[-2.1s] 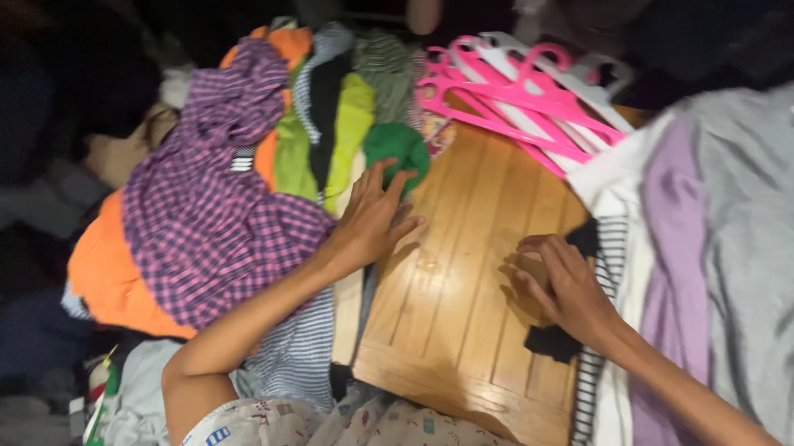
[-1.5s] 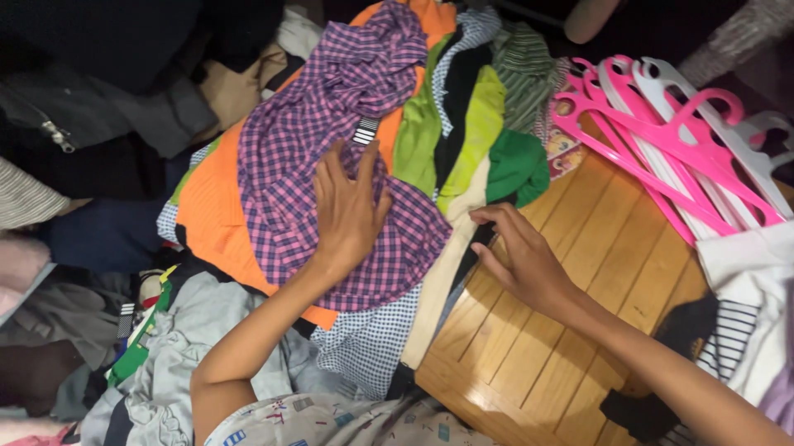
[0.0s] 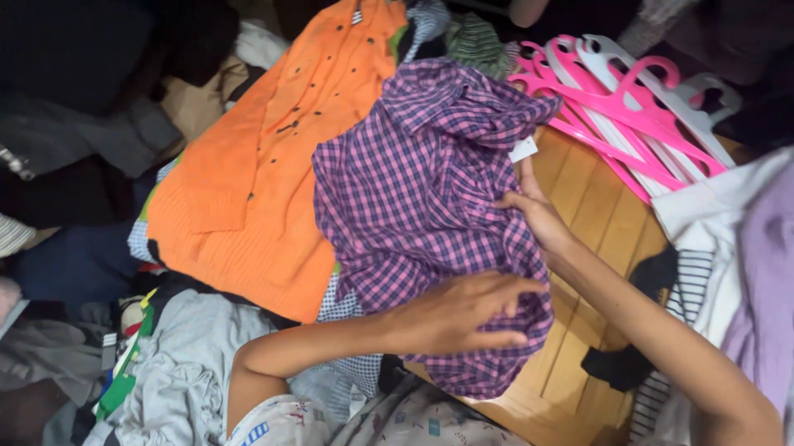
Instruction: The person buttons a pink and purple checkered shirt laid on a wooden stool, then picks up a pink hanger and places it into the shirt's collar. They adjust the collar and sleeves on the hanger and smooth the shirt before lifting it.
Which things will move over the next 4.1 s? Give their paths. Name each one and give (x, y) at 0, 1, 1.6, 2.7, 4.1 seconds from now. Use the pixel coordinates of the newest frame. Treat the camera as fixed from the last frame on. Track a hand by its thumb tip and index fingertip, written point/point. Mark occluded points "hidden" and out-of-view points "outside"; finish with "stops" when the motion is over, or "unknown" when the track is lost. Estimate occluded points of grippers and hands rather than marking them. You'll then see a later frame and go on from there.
pink and purple checkered shirt: (434, 217) (595, 317) (606, 306) (556, 262) (561, 257)
left hand: (522, 338)/(548, 287) (569, 244)/(577, 209) (549, 211)/(581, 201) (487, 138)/(488, 121) (518, 301)/(534, 297)
right hand: (489, 193)/(517, 130) (706, 268)/(707, 293) (728, 240)/(717, 217) (700, 179)/(709, 166) (600, 289)/(611, 278)

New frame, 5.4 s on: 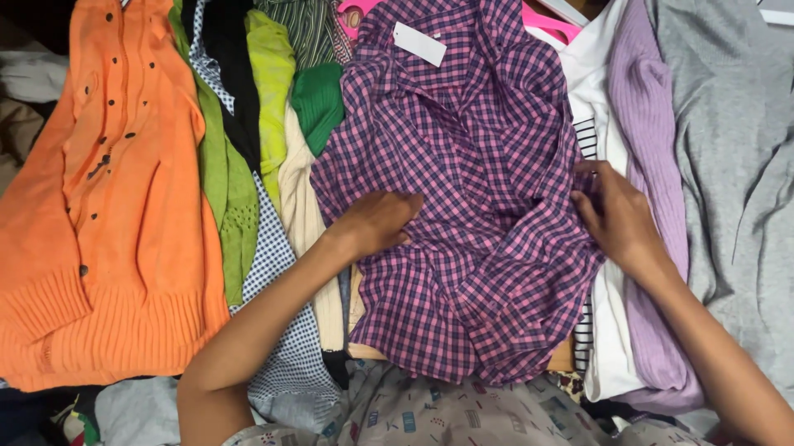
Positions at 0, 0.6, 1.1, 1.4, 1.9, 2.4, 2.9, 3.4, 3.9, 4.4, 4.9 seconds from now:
pink and purple checkered shirt: (462, 192) (461, 192) (466, 191) (459, 192) (462, 188) (462, 189) (462, 194) (463, 205) (464, 209) (463, 188) (462, 185)
left hand: (399, 239)/(405, 223) (491, 272)/(483, 246) (473, 274)/(477, 240) (431, 231)/(449, 227) (362, 146)/(346, 143) (455, 248)/(450, 222) (437, 269)/(443, 258) (438, 313)/(426, 287) (448, 153)/(442, 163) (448, 163)/(447, 159) (451, 159)/(444, 161)
right hand: (576, 197)/(579, 171) (523, 254)/(508, 246) (600, 181)/(609, 167) (524, 255)/(525, 210) (564, 223)/(540, 207) (541, 258)/(535, 227) (558, 285)/(539, 288) (533, 256)/(525, 267) (465, 156)/(456, 145) (461, 157)/(459, 151) (460, 157)/(462, 153)

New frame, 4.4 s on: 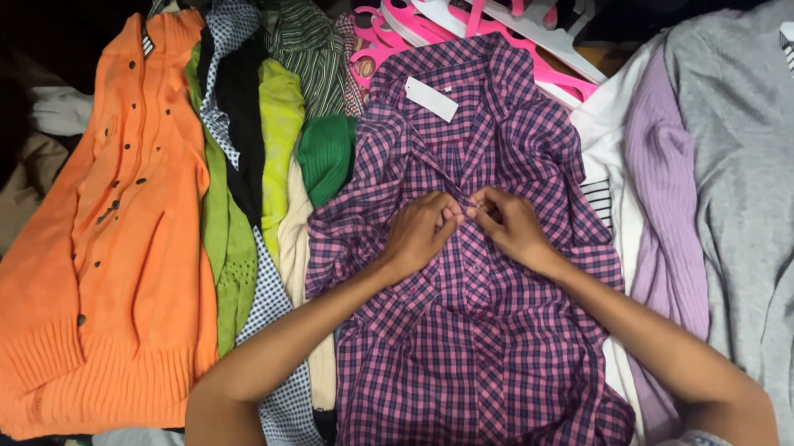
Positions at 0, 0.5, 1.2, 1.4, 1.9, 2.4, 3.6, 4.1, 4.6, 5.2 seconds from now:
left hand: (457, 223)/(456, 218) (460, 219)/(453, 220) (456, 217)/(455, 218) (451, 206)/(446, 216) (423, 178)/(421, 192) (424, 183)/(436, 175) (459, 239)/(457, 237) (457, 235)/(458, 233) (456, 237)/(453, 238) (460, 236)/(461, 233)
right hand: (471, 214)/(469, 208) (470, 215)/(472, 211) (469, 212)/(464, 206) (471, 217)/(460, 220) (481, 232)/(474, 221) (465, 257)/(475, 232) (481, 236)/(470, 232) stops

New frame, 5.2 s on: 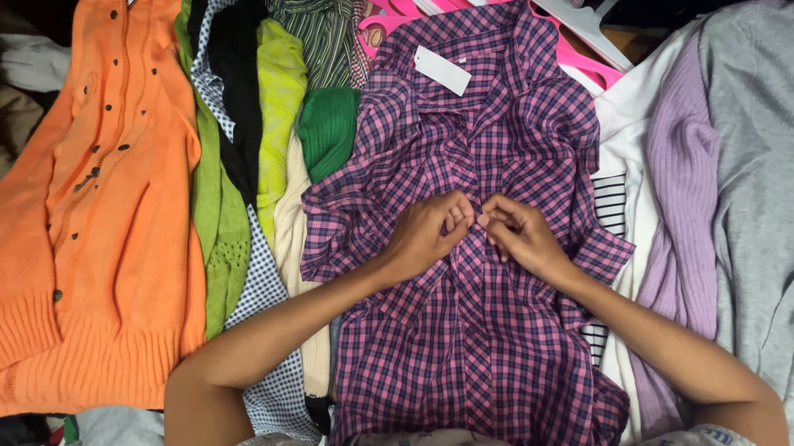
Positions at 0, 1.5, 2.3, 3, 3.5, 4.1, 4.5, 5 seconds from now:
pink and purple checkered shirt: (471, 235) (480, 220) (477, 220) (477, 220) (479, 219) (478, 217) (483, 209) (481, 217)
left hand: (470, 224)/(471, 220) (479, 250)/(476, 232) (467, 236)/(459, 231) (465, 233)/(464, 232) (466, 217)/(476, 176) (441, 208)/(427, 174) (421, 202)/(417, 157) (488, 298)/(463, 246)
right hand: (489, 223)/(481, 224) (497, 220)/(492, 210) (482, 233)/(485, 229) (481, 230)/(483, 230) (493, 218)/(492, 220) (547, 268)/(525, 259) (530, 253)/(540, 249) (501, 286)/(509, 250)

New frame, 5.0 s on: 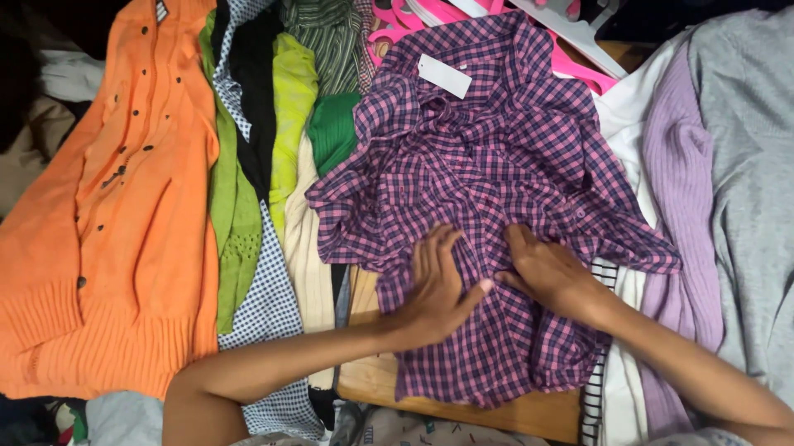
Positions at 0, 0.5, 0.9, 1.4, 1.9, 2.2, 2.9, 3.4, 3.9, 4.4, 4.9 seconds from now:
pink and purple checkered shirt: (481, 211) (477, 201) (480, 205) (483, 198) (482, 198) (482, 199) (488, 206) (491, 210) (491, 208) (481, 223) (485, 237)
left hand: (488, 283)/(463, 236) (439, 254)/(441, 210) (479, 250)/(467, 252) (484, 246)/(482, 245) (481, 244)/(481, 242) (481, 243)/(494, 219) (385, 171)/(407, 177) (436, 210)/(443, 174) (452, 220)/(453, 194) (422, 275)/(416, 241) (417, 283)/(396, 258)
right hand: (502, 279)/(510, 245) (478, 256)/(484, 234) (487, 247)/(488, 239) (494, 240)/(492, 233) (494, 243)/(495, 238) (496, 242)/(491, 235) (510, 254)/(489, 234) (516, 254)/(488, 225) (518, 244)/(493, 226) (510, 275)/(511, 271) (628, 201)/(636, 197)

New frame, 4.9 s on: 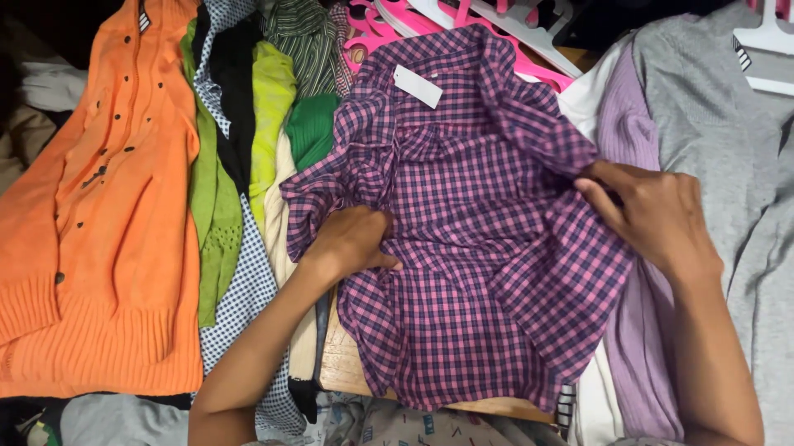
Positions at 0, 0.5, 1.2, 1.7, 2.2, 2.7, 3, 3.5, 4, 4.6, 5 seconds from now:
pink and purple checkered shirt: (457, 223) (466, 265) (464, 260) (466, 262) (463, 258) (458, 248) (457, 244) (460, 252) (467, 263) (461, 264) (464, 270)
pink plastic hanger: (533, 68) (533, 68) (533, 68) (533, 68) (533, 68) (449, 50) (449, 45) (444, 50) (445, 69) (431, 29) (531, 111)
left hand: (395, 271)/(374, 248) (407, 312)/(376, 287) (426, 228)/(419, 176) (375, 209)/(374, 181) (401, 193)/(398, 166) (399, 204)/(396, 169) (395, 201)/(391, 168) (391, 210)/(405, 163) (406, 213)/(396, 197) (401, 209)/(393, 169) (405, 207)/(393, 167)
right hand: (583, 183)/(591, 181) (576, 291)/(602, 273) (549, 202)/(528, 162) (607, 170)/(578, 153) (575, 148)/(569, 136) (502, 69)/(511, 47) (496, 61)/(502, 39) (491, 69)/(499, 58) (487, 93)/(496, 67) (485, 36)/(513, 18) (562, 117)/(592, 93)

